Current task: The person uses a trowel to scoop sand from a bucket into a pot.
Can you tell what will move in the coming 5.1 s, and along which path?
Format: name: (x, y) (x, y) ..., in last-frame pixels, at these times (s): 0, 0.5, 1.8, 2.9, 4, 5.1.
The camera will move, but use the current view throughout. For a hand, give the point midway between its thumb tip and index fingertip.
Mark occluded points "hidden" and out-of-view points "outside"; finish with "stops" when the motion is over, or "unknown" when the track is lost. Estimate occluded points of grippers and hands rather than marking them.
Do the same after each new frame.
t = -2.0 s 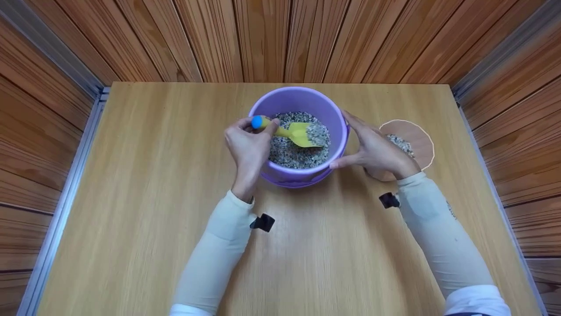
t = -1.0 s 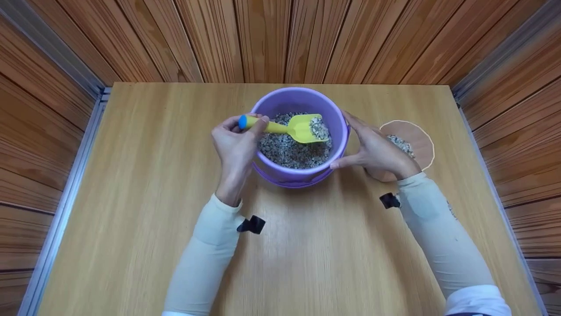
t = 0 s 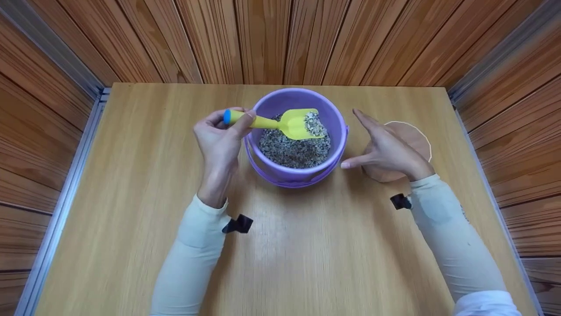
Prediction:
yellow toy trowel with blue handle tip: (278, 124) (278, 124) (333, 121) (374, 129) (374, 130) (384, 129)
left hand: (253, 112) (252, 112) (311, 104) (365, 112) (370, 114) (385, 119)
right hand: (353, 136) (393, 138) unknown

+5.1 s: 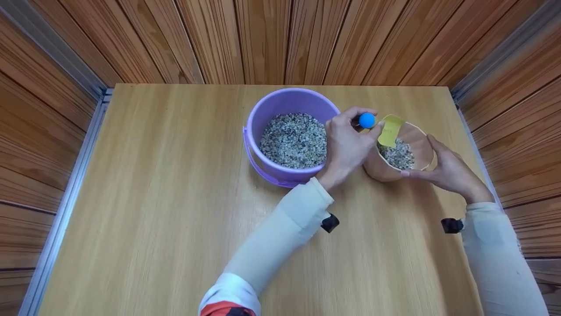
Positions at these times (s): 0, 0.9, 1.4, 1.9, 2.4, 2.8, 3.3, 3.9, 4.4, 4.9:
yellow toy trowel with blue handle tip: (384, 128) (362, 120) (309, 109) (276, 120) (270, 126) (272, 126) (271, 128) (267, 134) (273, 140) (277, 141)
left hand: (384, 119) (349, 106) (284, 97) (251, 110) (245, 116) (247, 116) (247, 117) (256, 118) (268, 122) (269, 123)
right hand: (420, 153) (422, 153) (421, 153) (421, 153) (421, 152) (404, 135) (349, 134) (338, 136) unknown

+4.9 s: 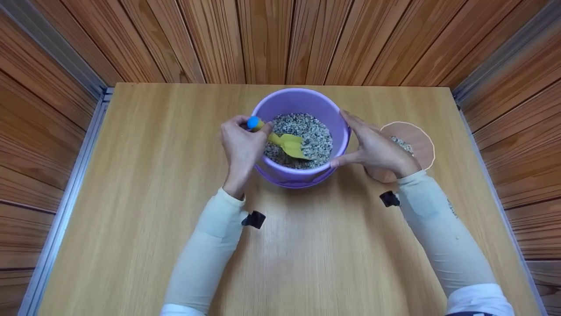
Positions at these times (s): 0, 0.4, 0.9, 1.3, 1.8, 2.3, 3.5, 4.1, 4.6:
yellow toy trowel with blue handle tip: (278, 140) (280, 138) (279, 139) (289, 135) (290, 139) (290, 140) (283, 134) stops
left hand: (270, 123) (273, 121) (271, 121) (279, 123) (284, 133) (285, 135) (269, 129) stops
right hand: (339, 136) (340, 136) (339, 137) (339, 136) (339, 137) (340, 137) (339, 137) (345, 136) (383, 137)

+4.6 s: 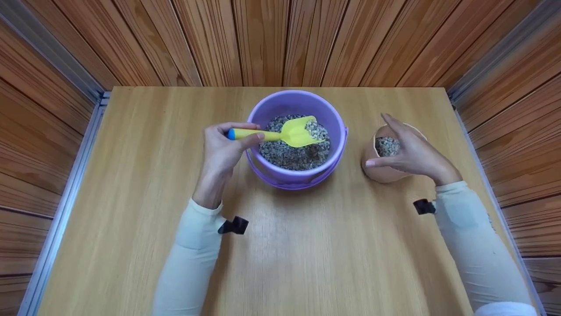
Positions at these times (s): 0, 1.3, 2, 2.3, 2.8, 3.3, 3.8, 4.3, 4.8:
yellow toy trowel with blue handle tip: (278, 136) (283, 133) (349, 127) (366, 132) (371, 138) (372, 137) (374, 135) (374, 131) (364, 130)
left hand: (263, 131) (268, 128) (338, 121) (357, 124) (368, 131) (370, 131) (374, 130) (374, 128) (361, 122)
right hand: (379, 138) (417, 154) unknown

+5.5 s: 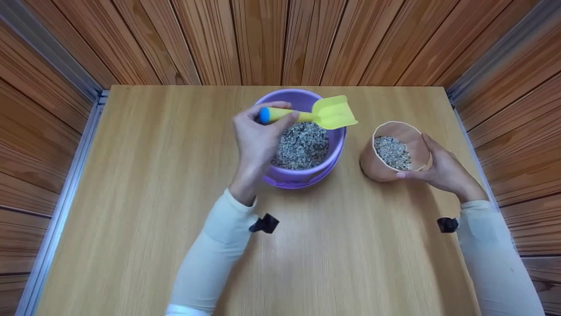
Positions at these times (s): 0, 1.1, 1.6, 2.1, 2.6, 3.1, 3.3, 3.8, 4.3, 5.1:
yellow toy trowel with blue handle tip: (310, 117) (272, 127) (272, 130) (271, 131) (272, 137) (281, 138) (284, 137) (285, 136) (293, 135) (279, 130)
left hand: (298, 111) (255, 122) (255, 123) (256, 124) (269, 128) (280, 129) (283, 128) (285, 128) (287, 126) (263, 124)
right hand: (416, 152) (402, 142) (349, 139) (335, 139) stops

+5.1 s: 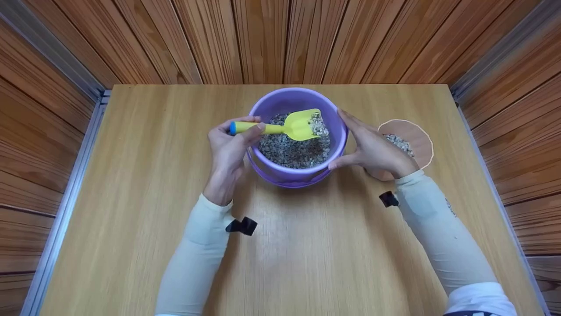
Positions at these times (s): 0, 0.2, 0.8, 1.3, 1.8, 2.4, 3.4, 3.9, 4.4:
yellow toy trowel with blue handle tip: (280, 129) (277, 129) (273, 129) (272, 128) (272, 128) (272, 127) (295, 122) (337, 124) (360, 128)
left hand: (264, 122) (259, 123) (255, 123) (253, 121) (254, 122) (253, 121) (276, 115) (323, 115) (353, 118)
right hand: (337, 137) (337, 136) (338, 136) (342, 136) (381, 134) (417, 144) stops

